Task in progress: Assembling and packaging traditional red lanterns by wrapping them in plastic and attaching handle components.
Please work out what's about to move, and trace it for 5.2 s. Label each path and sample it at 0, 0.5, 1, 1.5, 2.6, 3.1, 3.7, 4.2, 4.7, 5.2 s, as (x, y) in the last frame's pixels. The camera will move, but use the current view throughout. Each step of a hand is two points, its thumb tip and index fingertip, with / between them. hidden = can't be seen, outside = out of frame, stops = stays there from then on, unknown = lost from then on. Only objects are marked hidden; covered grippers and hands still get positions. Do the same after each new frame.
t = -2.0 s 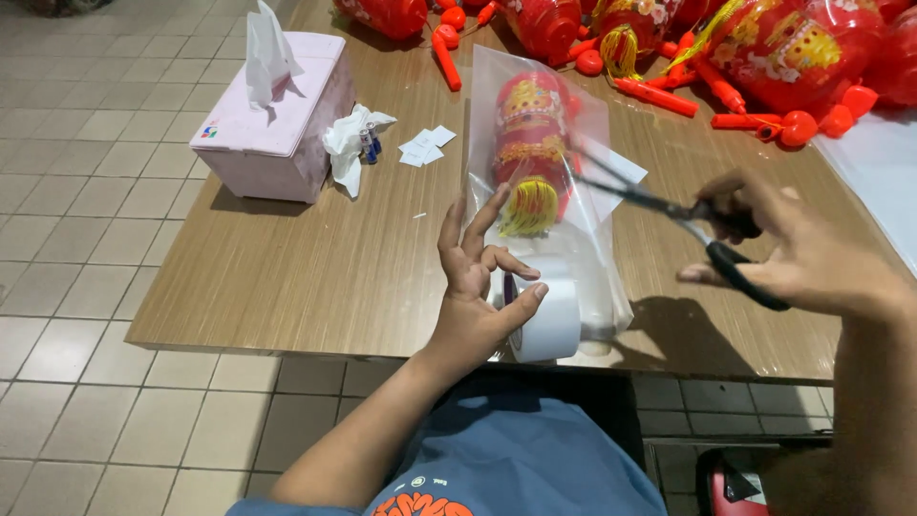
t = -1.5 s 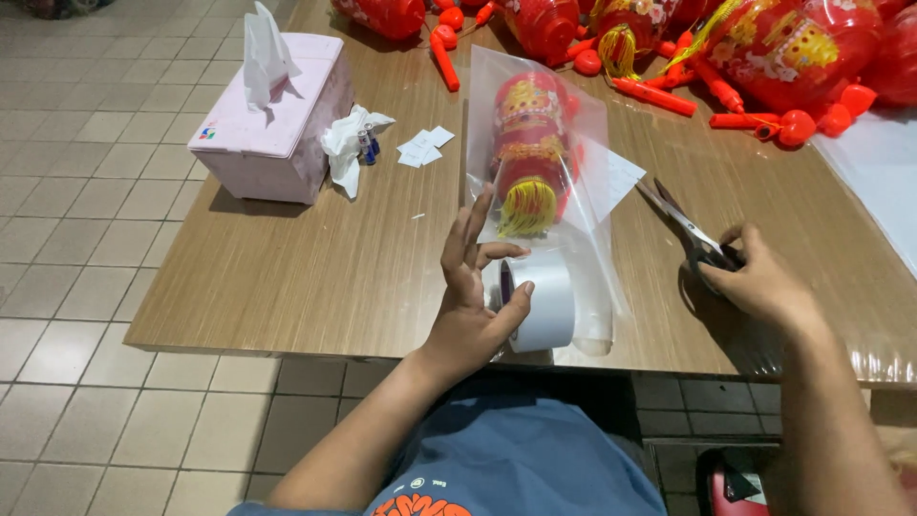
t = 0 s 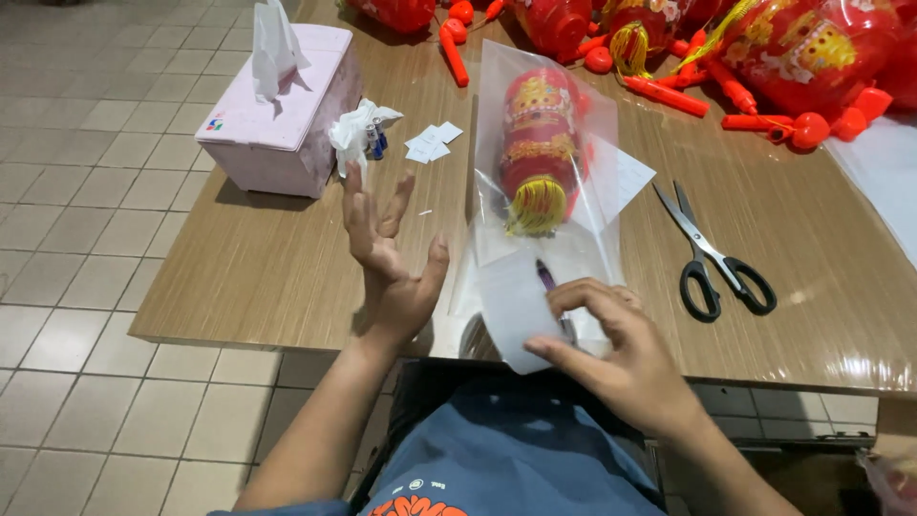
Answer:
roll of clear tape: (524, 310) (822, 228) stops
red lantern in a translucent plastic bag: (542, 149) (542, 149) (531, 148) (529, 149) (538, 166) (519, 177) (516, 185) (523, 199) stops
left hand: (433, 235)/(368, 200) (469, 307)/(499, 233) (453, 230)/(449, 197) (429, 198)/(392, 152) (460, 291)/(476, 206) (448, 281)/(407, 186) (416, 219)/(345, 167) (425, 224)/(338, 192) (416, 222)/(325, 196) (567, 268)/(572, 212)
right hand: (531, 347)/(552, 324) (803, 237)/(838, 234) (790, 239)/(816, 230) (608, 273)/(600, 231) (620, 260)/(606, 228) (620, 280)/(602, 252) (633, 239)/(597, 248) (646, 238)/(621, 256) (626, 237)/(623, 269) (623, 241)/(618, 275)

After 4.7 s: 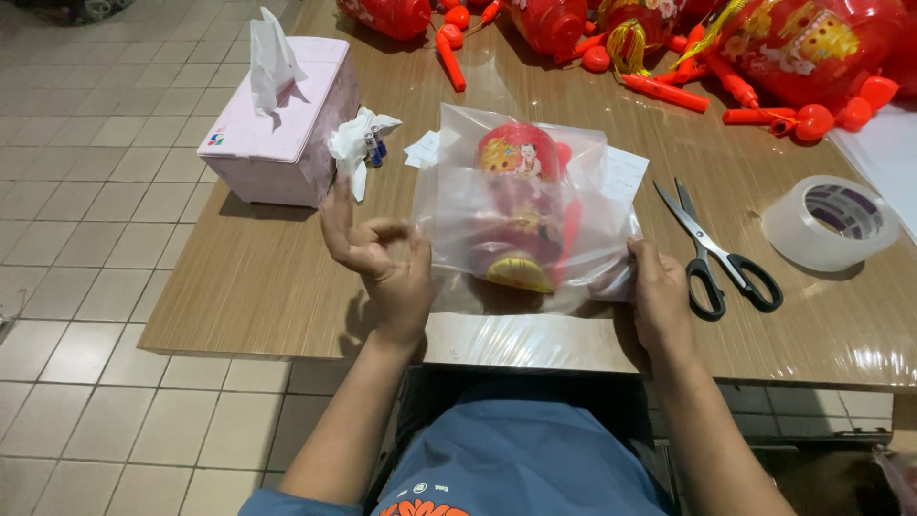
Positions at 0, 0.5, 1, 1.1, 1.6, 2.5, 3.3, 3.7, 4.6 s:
left hand: (414, 230)/(322, 209) (565, 272)/(568, 217) (553, 218)/(512, 142) (551, 215)/(508, 141) (545, 211)/(496, 138) (510, 191)/(462, 130) (505, 224)/(479, 167) (504, 225)/(477, 168) (519, 240)/(511, 188)
right hand: (627, 239)/(624, 272) (624, 243)/(620, 278) (597, 171)/(617, 148) (562, 150)/(580, 117) (543, 132)/(529, 132) (517, 207)/(535, 127) (512, 172)/(522, 167) (507, 186)/(516, 174) (506, 167)/(510, 167)

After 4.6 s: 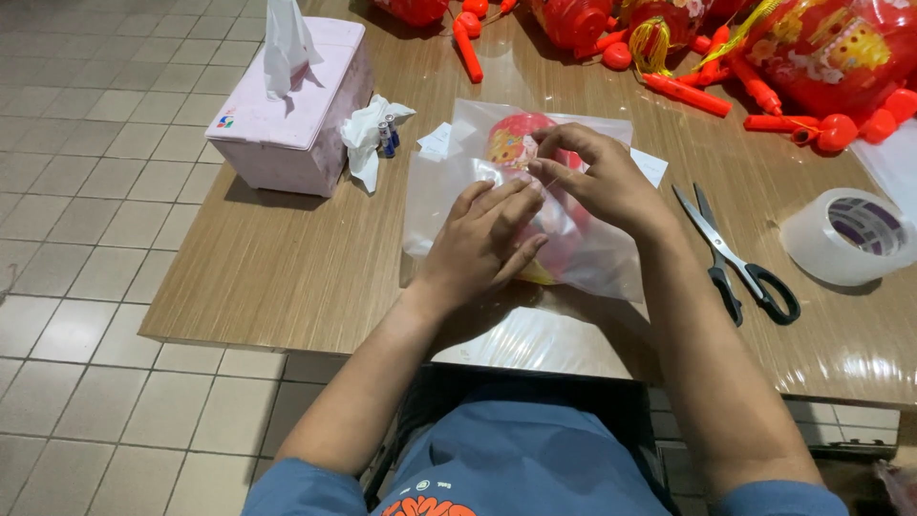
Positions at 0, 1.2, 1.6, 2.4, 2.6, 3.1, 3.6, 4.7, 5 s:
red lantern in a translucent plastic bag: (530, 204) (536, 199) (534, 199) (559, 223) (557, 223) (565, 225) stops
small white paper label: hidden hidden hidden (453, 132) (453, 132) (453, 132) hidden (453, 76) (552, 178)
left hand: (542, 242)/(539, 189) (477, 209)/(466, 150) (448, 223)/(384, 177) (460, 268)/(408, 220) (457, 264)/(407, 224) (402, 211)/(350, 175) (433, 155)/(428, 108) (441, 52)/outside (558, 159)/(566, 59)
right hand: (533, 166)/(536, 166) (588, 102)/(592, 88) (522, 234)/(516, 178) (683, 288)/(707, 252) (687, 278)/(713, 252) (711, 278)/(731, 262) (713, 282)/(731, 272) (736, 272)/(763, 265) (682, 235)/(714, 212)

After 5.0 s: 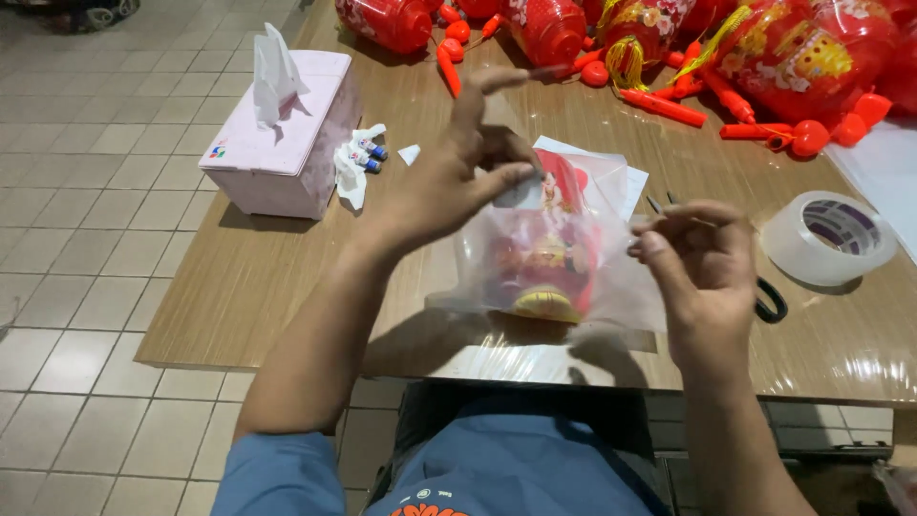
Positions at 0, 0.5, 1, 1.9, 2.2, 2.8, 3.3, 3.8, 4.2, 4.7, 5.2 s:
small white paper label: (519, 191) (584, 222) (574, 239) (602, 202) (559, 215) (553, 211) stops
left hand: (526, 173)/(526, 80) (579, 219)/(562, 126) (570, 230)/(564, 139) (534, 189)/(501, 114) (533, 250)/(535, 171) (540, 260)/(548, 182) (541, 259)/(545, 180) (543, 255)/(545, 178) (544, 257)/(542, 178) (544, 257)/(552, 218) (540, 254)/(543, 222)
right hand: (647, 240)/(675, 217) (600, 225)/(638, 196) (591, 232)/(629, 203) (622, 191)/(658, 159) (575, 204)/(594, 168) (569, 206)/(576, 170) (561, 192)/(574, 148) (582, 190)/(585, 181) (595, 238)/(594, 226) (556, 221)/(576, 168) (587, 170)/(594, 159)

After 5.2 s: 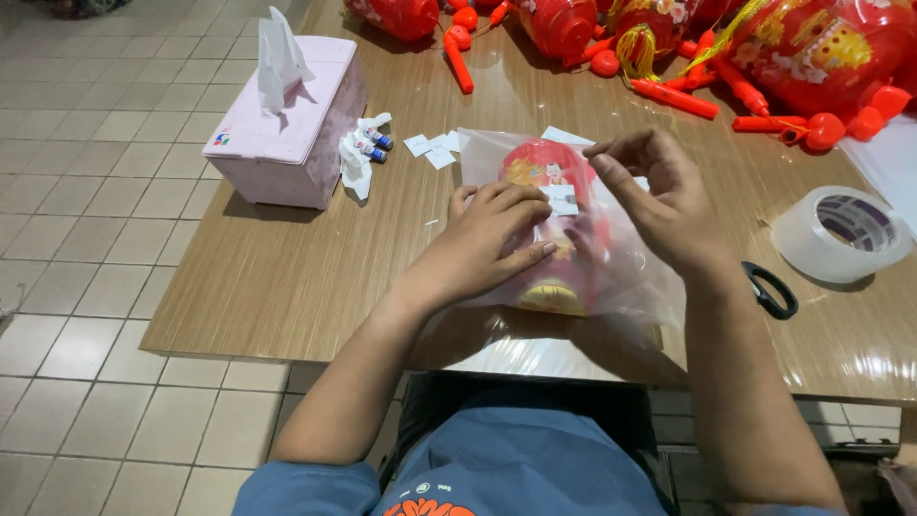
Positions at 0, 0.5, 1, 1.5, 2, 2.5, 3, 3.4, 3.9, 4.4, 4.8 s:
right hand: (600, 161)/(607, 150) (567, 194)/(579, 191) (557, 206)/(544, 185) (555, 211)/(546, 191) (555, 209)/(547, 190) (560, 203)/(551, 186) (554, 205)/(547, 189) (550, 211)/(546, 195) (556, 218)/(550, 200) (545, 196)/(559, 189) (541, 210)/(553, 185)

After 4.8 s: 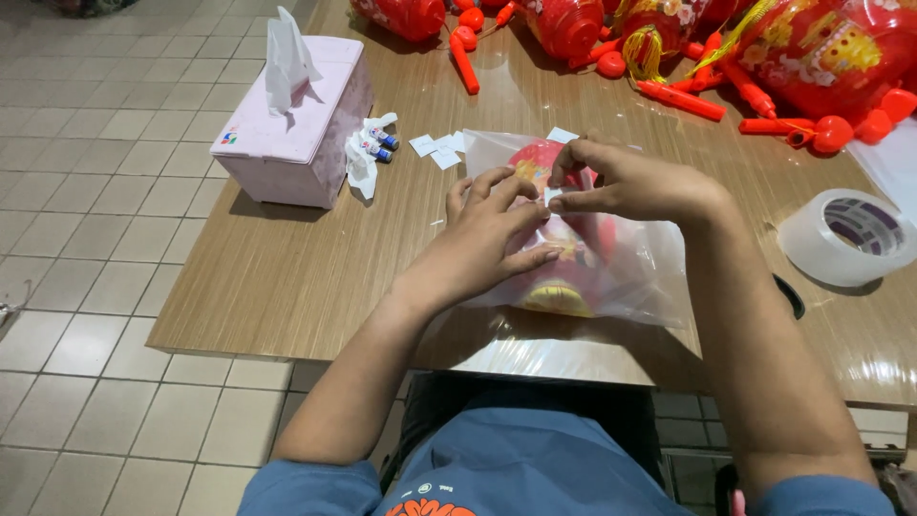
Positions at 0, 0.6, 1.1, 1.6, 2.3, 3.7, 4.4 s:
red lantern in a translucent plastic bag: (556, 229) (557, 229) (557, 230) (562, 227) (617, 232) hidden outside
small white paper label: (555, 202) (561, 204) (563, 202) (569, 202) (597, 207) hidden hidden
left hand: (554, 255)/(547, 222) (556, 254)/(546, 224) (552, 255)/(543, 223) (479, 236)/(444, 193) (532, 301)/(548, 302) (599, 307)/(605, 290) (599, 308)/(609, 293)
right hand: (547, 210)/(560, 186) (550, 200)/(564, 143) (557, 153)/(585, 115) (704, 278)/(692, 272) (710, 259)/(672, 244) unknown

